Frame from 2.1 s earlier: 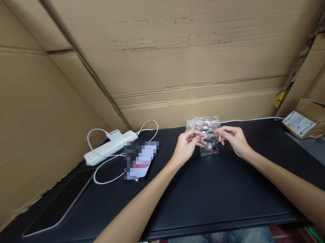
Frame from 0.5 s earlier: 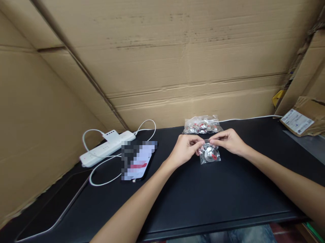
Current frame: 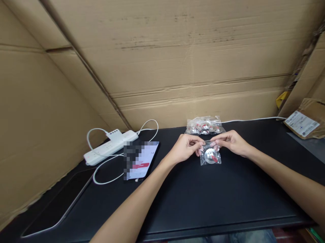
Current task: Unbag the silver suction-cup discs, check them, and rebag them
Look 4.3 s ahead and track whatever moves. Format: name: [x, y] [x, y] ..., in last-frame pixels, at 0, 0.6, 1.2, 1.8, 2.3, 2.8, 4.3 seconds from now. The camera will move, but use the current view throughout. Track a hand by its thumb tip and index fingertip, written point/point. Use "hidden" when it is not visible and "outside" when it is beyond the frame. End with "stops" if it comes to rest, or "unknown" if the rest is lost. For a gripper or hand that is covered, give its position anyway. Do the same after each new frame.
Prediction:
small clear bag of silver discs: [210, 153] [208, 146] [208, 144] [251, 122] stops
pile of bagged silver discs: [205, 126] [205, 126] [205, 126] [205, 126] [205, 126] [205, 126] [191, 126]
left hand: [206, 143]/[207, 147] [206, 137]/[206, 138] [207, 136]/[205, 135] [202, 137]/[202, 137] [201, 139]/[202, 138] [202, 140]/[203, 140] [202, 145]/[201, 131]
right hand: [214, 142]/[210, 141] [210, 146]/[209, 143] [210, 147]/[211, 147] [250, 125]/[252, 123] [249, 124]/[251, 123] [240, 124]/[240, 119] [213, 147]/[210, 145]

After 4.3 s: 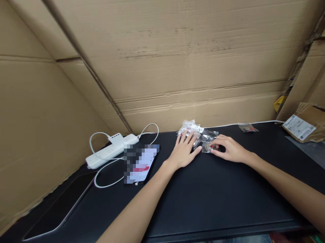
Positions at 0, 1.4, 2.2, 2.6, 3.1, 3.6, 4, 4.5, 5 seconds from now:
small clear zip bag: [209, 142] [207, 143] [202, 143] [203, 142] [204, 141] [199, 135] [208, 153] [206, 154] [208, 157]
silver disc: hidden [207, 144] [202, 143] [205, 143] [207, 142] [216, 139] [216, 142] [219, 137] [212, 141]
left hand: [202, 148]/[201, 134] [207, 145]/[204, 146] [201, 136]/[201, 142] [204, 142]/[202, 145] [203, 138]/[201, 143] [195, 133]/[193, 133] [202, 151]/[199, 156] [198, 151]/[195, 148] [211, 144]/[212, 141]
right hand: [213, 151]/[210, 149] [216, 137]/[217, 139] [210, 144]/[207, 141] [211, 143]/[208, 141] [211, 140]/[212, 141] [215, 136]/[217, 137] [215, 139]/[217, 140] [217, 134]/[219, 136] [212, 139]/[213, 137]

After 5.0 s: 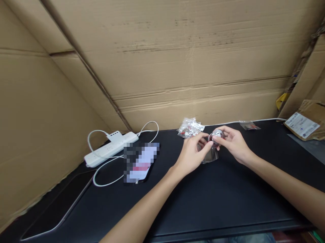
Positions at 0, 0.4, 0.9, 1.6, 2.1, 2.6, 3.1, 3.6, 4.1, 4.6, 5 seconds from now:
silver disc: [213, 139] [205, 136] [206, 139] [212, 140] [212, 142] [223, 152] [224, 163] stops
silver disc: [218, 136] [222, 132] [228, 140] [225, 144] [228, 141] hidden hidden hidden hidden hidden [217, 140]
red cord loop: hidden [205, 136] [205, 138] [214, 143] [214, 141] [227, 129] [222, 134] [215, 141] [216, 146] [213, 156] [211, 165]
left hand: [212, 142]/[212, 139] [205, 137]/[204, 137] [206, 139]/[205, 138] [216, 144]/[217, 139] [211, 144]/[212, 142] [221, 153]/[223, 152] [217, 158]/[218, 158] [213, 143]/[213, 140] [214, 150]/[215, 153] [215, 160]/[209, 165] [213, 146]/[213, 143]
right hand: [213, 137]/[214, 135] [218, 128]/[220, 132] [219, 131]/[228, 138] [215, 144]/[215, 143] [216, 143]/[218, 144] [230, 126]/[235, 130] [224, 130]/[228, 133] [217, 138]/[219, 140] [218, 134]/[220, 139] [215, 133]/[219, 140] [220, 126]/[211, 137]

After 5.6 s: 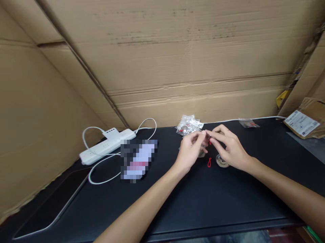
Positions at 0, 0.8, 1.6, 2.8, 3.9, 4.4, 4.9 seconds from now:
silver disc: [208, 139] [210, 137] [205, 139] [220, 147] [220, 147] [214, 136] [211, 140]
red cord loop: [209, 142] [212, 137] [220, 133] [224, 133] [223, 139] [219, 133] [216, 133]
left hand: [208, 132]/[210, 138] [215, 139]/[220, 136] [206, 137]/[208, 139] [208, 142]/[210, 146] [208, 143]/[210, 146] [210, 133]/[215, 133] [213, 137]/[214, 133]
right hand: [213, 140]/[203, 136] [214, 139]/[212, 140] [221, 131]/[218, 134] [225, 132]/[222, 134] [220, 142]/[222, 143] [219, 133]/[219, 134] [213, 136]/[212, 136]

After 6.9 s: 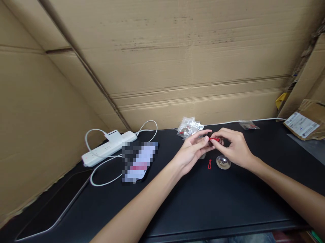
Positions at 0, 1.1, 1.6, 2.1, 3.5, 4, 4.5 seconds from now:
silver disc: [210, 140] [207, 136] [207, 139] [208, 139] [219, 136] [223, 141] [224, 141]
red cord loop: [215, 139] [210, 138] [211, 139] [210, 142] [220, 138] [224, 141] [224, 141]
left hand: [210, 138]/[212, 131] [208, 137]/[209, 129] [210, 138]/[210, 130] [211, 139]/[212, 131] [206, 133]/[210, 138] [209, 136]/[213, 142] [209, 138]/[212, 143]
right hand: [214, 140]/[211, 140] [213, 141]/[210, 136] [212, 141]/[210, 138] [213, 140]/[210, 140] [222, 134]/[224, 138] [228, 140]/[227, 142] [231, 135]/[230, 138]

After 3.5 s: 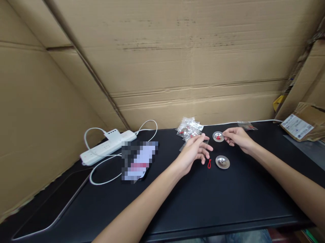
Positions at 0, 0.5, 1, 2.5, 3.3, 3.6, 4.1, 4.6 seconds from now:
silver disc: [222, 162] [222, 162] [222, 162] [214, 148] [214, 150] [213, 149] stops
silver disc: [218, 136] [221, 142] [223, 141] hidden hidden hidden hidden hidden
red cord loop: [209, 163] [209, 163] [209, 163] [208, 144] [214, 150] [213, 149] [209, 146] [211, 148]
left hand: [206, 133]/[209, 139] [209, 137]/[212, 142] [208, 139]/[211, 143] [213, 145]/[211, 146] [213, 152]/[216, 154] [213, 149]/[216, 152] [210, 147]/[215, 146] [209, 148]/[211, 154]
right hand: [221, 134]/[223, 138] [227, 140]/[226, 143] [230, 136]/[229, 139] [213, 145]/[209, 145] [211, 147]/[208, 147] [210, 146]/[207, 147] stops

